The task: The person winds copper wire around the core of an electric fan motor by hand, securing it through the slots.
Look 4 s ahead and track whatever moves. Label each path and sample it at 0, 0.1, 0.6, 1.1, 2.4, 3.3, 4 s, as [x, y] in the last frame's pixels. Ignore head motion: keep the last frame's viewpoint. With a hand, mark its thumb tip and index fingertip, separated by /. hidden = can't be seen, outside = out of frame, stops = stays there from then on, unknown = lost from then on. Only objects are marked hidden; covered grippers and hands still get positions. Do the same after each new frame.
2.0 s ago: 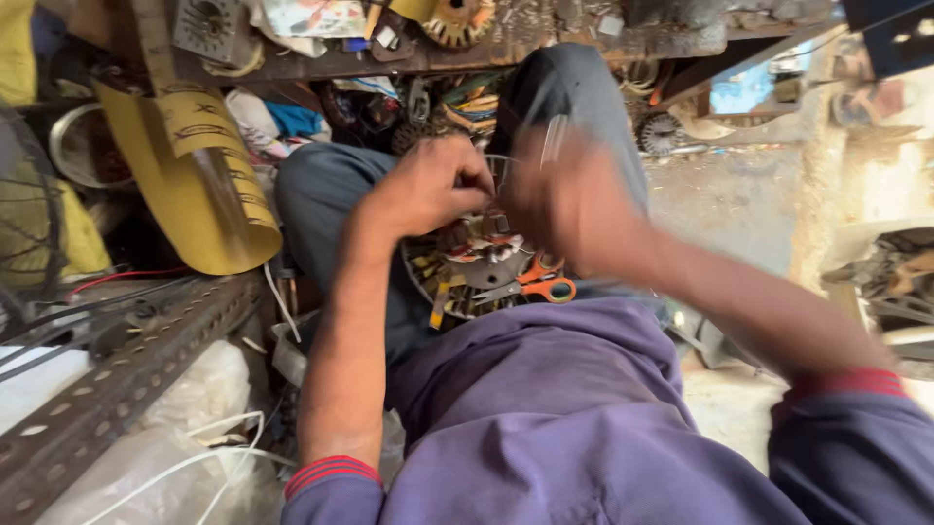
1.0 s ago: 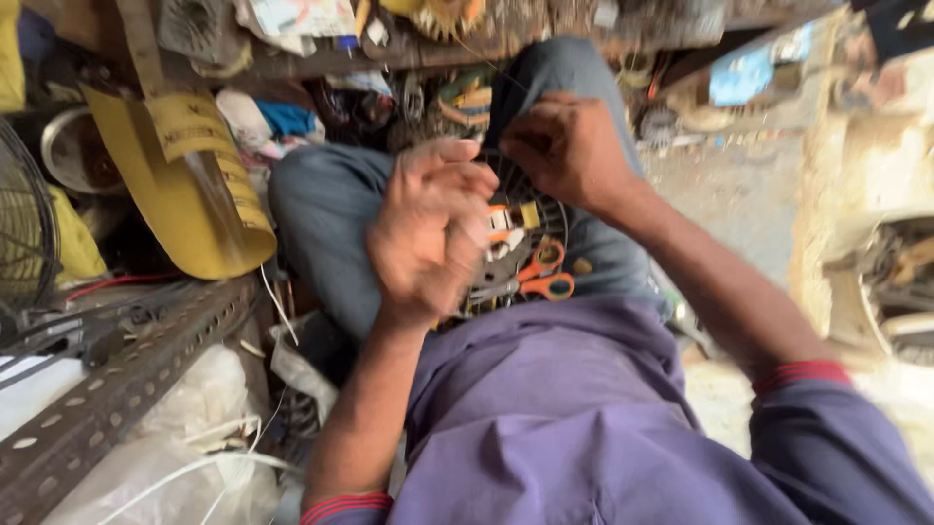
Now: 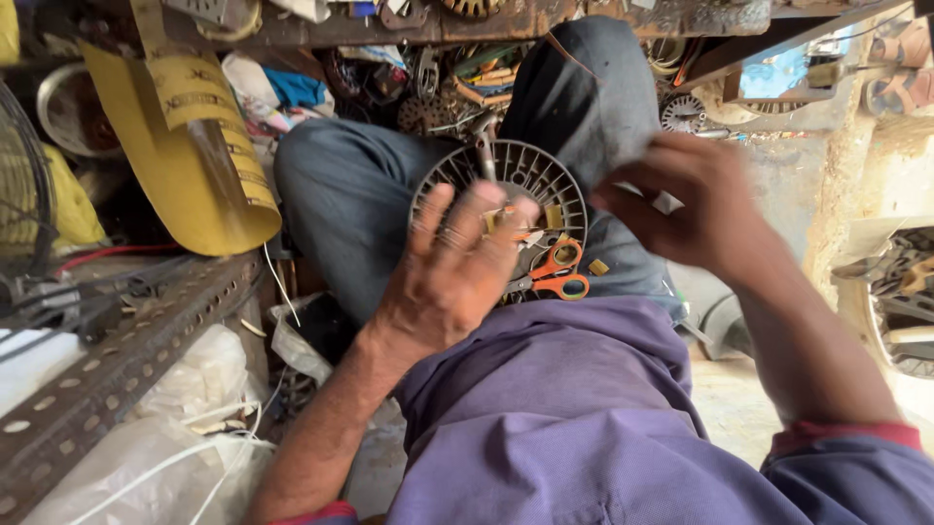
fan motor stator core with shaft: [505, 222] [513, 223] [501, 234] [495, 238] [506, 212] [498, 226] [516, 209]
thin copper wire: [584, 70] [535, 99] hidden hidden hidden hidden [602, 77]
left hand: [511, 256]/[513, 238] [518, 250]/[514, 237] [487, 229]/[486, 213] [498, 199]/[492, 188] [518, 232]/[529, 217] [518, 185]/[501, 168] [519, 230]/[534, 213]
right hand: [599, 199]/[610, 191] [555, 185]/[561, 176] [572, 288]/[562, 285] [533, 288]/[543, 287] [603, 240]/[575, 242] [537, 159]/[527, 145] [664, 261]/[671, 246]

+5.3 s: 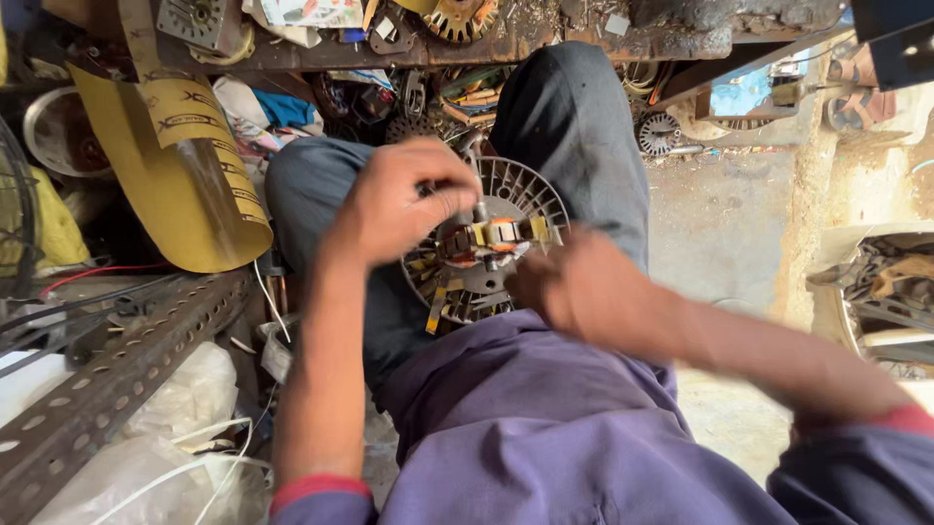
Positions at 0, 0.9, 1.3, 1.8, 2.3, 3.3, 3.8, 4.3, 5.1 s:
fan motor stator core with shaft: [487, 236] [493, 235] [484, 228] [494, 231] [492, 246] [507, 226] [499, 223] [503, 212] [504, 238]
thin copper wire: hidden [511, 99] [564, 78] hidden hidden [524, 124] hidden hidden [518, 127]
left hand: [483, 198]/[489, 190] [502, 229]/[495, 226] [501, 268]/[500, 248] [490, 231]/[489, 225] [508, 198]/[492, 192] [515, 234]/[505, 223] [510, 250]/[519, 238] [510, 239]/[501, 209] [514, 229]/[507, 223]
right hand: [530, 289]/[523, 279] [501, 162]/[503, 152] [573, 211]/[580, 208] [563, 332]/[536, 309] [511, 151]/[518, 135] [526, 172]/[528, 166] [547, 183]/[553, 170] [568, 252]/[577, 248] [521, 156]/[525, 151]

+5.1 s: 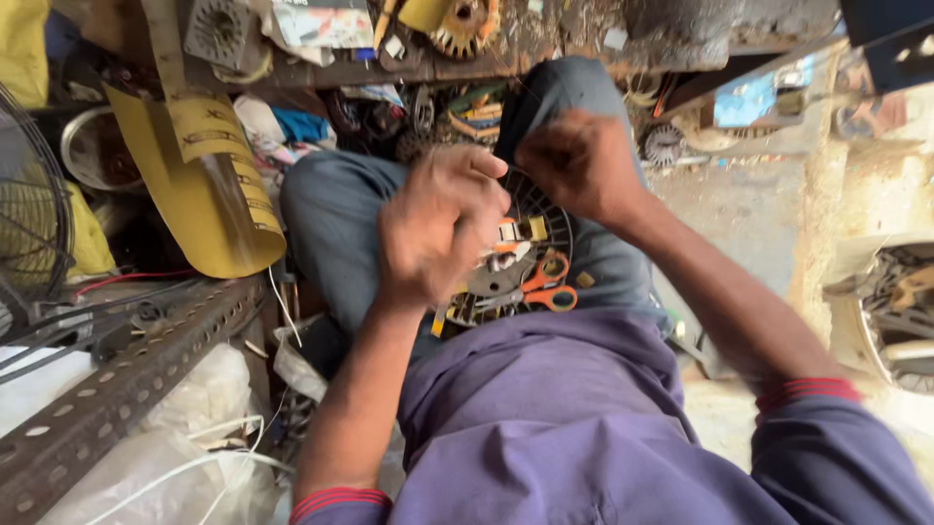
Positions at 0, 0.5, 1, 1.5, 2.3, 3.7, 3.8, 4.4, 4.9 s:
fan motor stator core with shaft: [499, 233] [504, 226] [493, 230] [502, 233] [500, 209] [502, 228] [499, 234] [493, 222] [499, 205]
thin copper wire: [515, 128] [523, 122] [568, 101] [542, 122] [498, 157] hidden hidden hidden [528, 90]
left hand: [509, 225]/[503, 219] [518, 253]/[514, 224] [505, 259]/[502, 239] [494, 230]/[488, 217] [495, 241]/[473, 211] [497, 227]/[482, 187] [500, 170]/[488, 160] [504, 202]/[494, 198] [522, 223]/[513, 202]
right hand: [519, 156]/[523, 152] [532, 191]/[534, 180] [587, 218]/[590, 218] [573, 315]/[557, 298] [535, 212]/[555, 181] [521, 194]/[517, 190] [501, 140]/[507, 127] [508, 134]/[520, 129] [517, 161]/[524, 156]

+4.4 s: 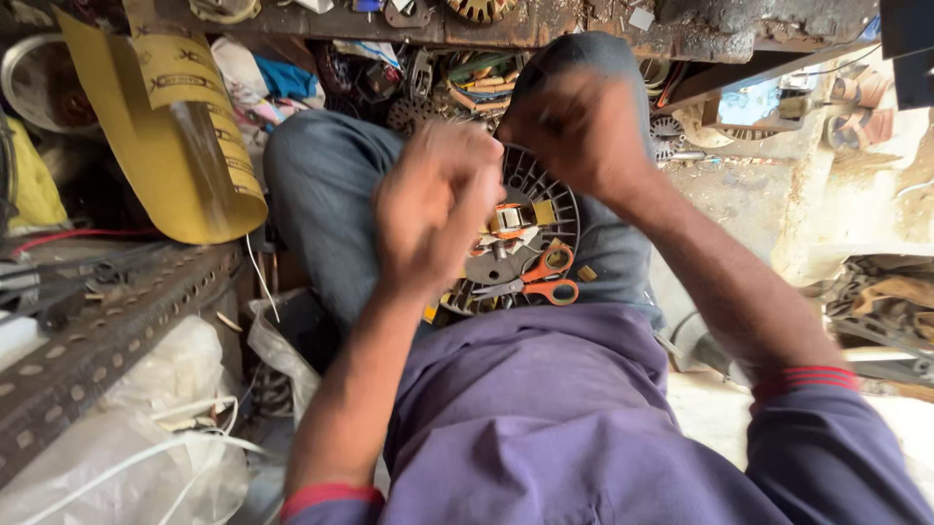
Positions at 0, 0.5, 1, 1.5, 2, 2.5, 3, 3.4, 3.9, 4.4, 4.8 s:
fan motor stator core with shaft: [502, 220] [512, 201] [498, 206] [496, 206] [492, 233] [481, 233] [495, 230] [502, 219] stops
thin copper wire: hidden [547, 72] [564, 78] [584, 85] hidden hidden hidden [543, 88] [539, 89] stops
left hand: [517, 199]/[504, 192] [537, 224]/[528, 199] [513, 241]/[526, 219] [501, 240]/[503, 206] [481, 197]/[481, 179] [491, 184]/[493, 174] [514, 182]/[494, 165] [506, 225]/[501, 211] [504, 244]/[524, 220] [480, 203]/[484, 195] [499, 254]/[495, 241]
right hand: [516, 120]/[530, 115] [525, 151]/[532, 145] [591, 168]/[597, 161] [580, 236]/[563, 222] [547, 274]/[543, 266] [522, 254]/[526, 247] [518, 164]/[531, 150] [522, 155]/[526, 144] [568, 175]/[571, 167] [574, 322]/[545, 297] [521, 163]/[517, 156]

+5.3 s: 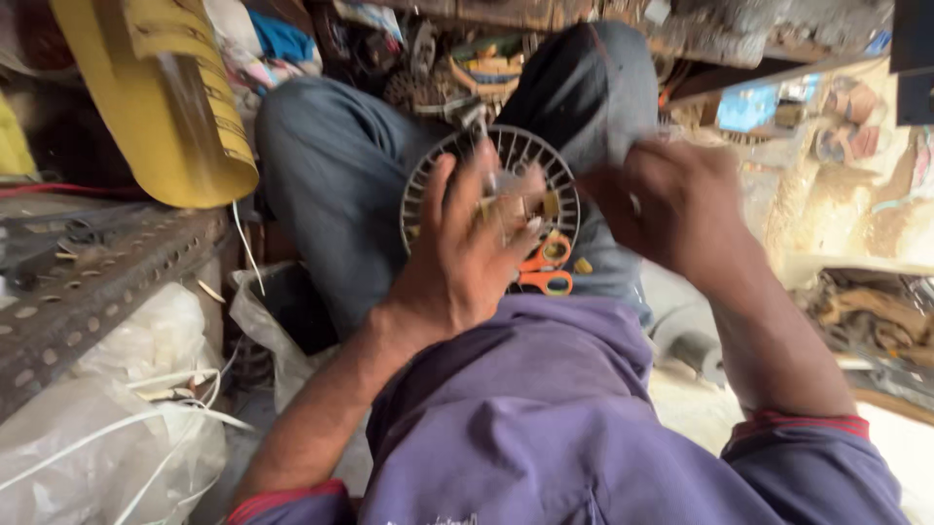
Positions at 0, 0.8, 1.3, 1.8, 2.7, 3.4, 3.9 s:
fan motor stator core with shaft: [502, 210] [506, 227] [512, 209] [503, 218] [513, 213] [507, 219] [479, 237]
thin copper wire: [604, 66] [573, 72] [554, 76] [573, 85] [618, 105] hidden hidden
left hand: [521, 241]/[524, 220] [522, 192]/[512, 182] [522, 227]/[514, 215] [532, 253]/[534, 232] [517, 248]/[524, 236] [484, 190]/[487, 172] [496, 188]/[479, 176]
right hand: [597, 191]/[606, 189] [530, 132]/[531, 124] [539, 150]/[543, 141] [603, 203]/[604, 192] [725, 321]/[707, 324] [565, 324]/[551, 303] [527, 240]/[524, 224]

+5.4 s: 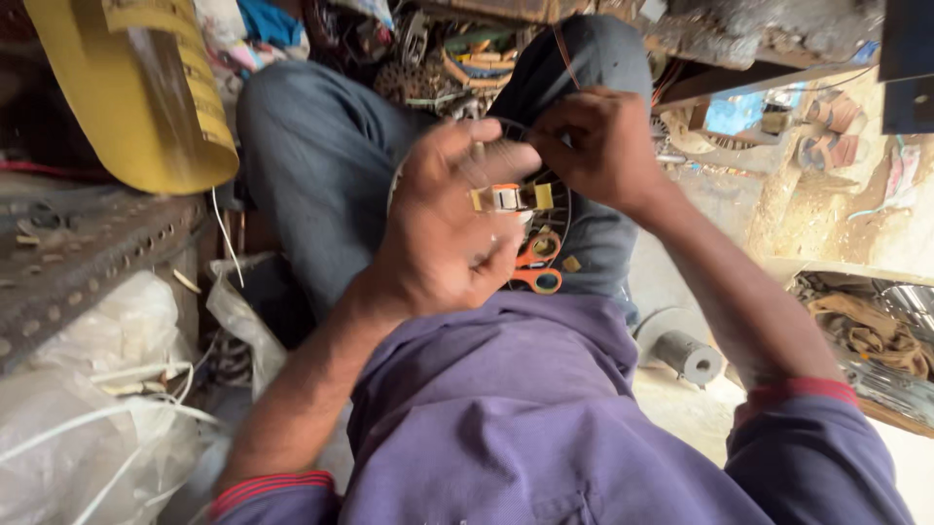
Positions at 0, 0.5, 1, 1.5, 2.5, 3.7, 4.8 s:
fan motor stator core with shaft: [505, 198] [484, 206] [492, 202] [483, 220] [495, 207] [491, 218] [488, 222]
thin copper wire: [566, 61] [596, 79] hidden hidden hidden [514, 112] hidden
left hand: [517, 218]/[511, 186] [512, 239]/[508, 228] [513, 228]/[515, 213] [451, 187]/[451, 177] [501, 231]/[501, 209] [480, 169]/[484, 160] [510, 164]/[499, 161]
right hand: [541, 132]/[551, 128] [572, 165]/[581, 156] [570, 248]/[571, 248] [539, 324]/[518, 301] [580, 221]/[588, 218] [540, 304]/[555, 298] [557, 99]/[568, 104]

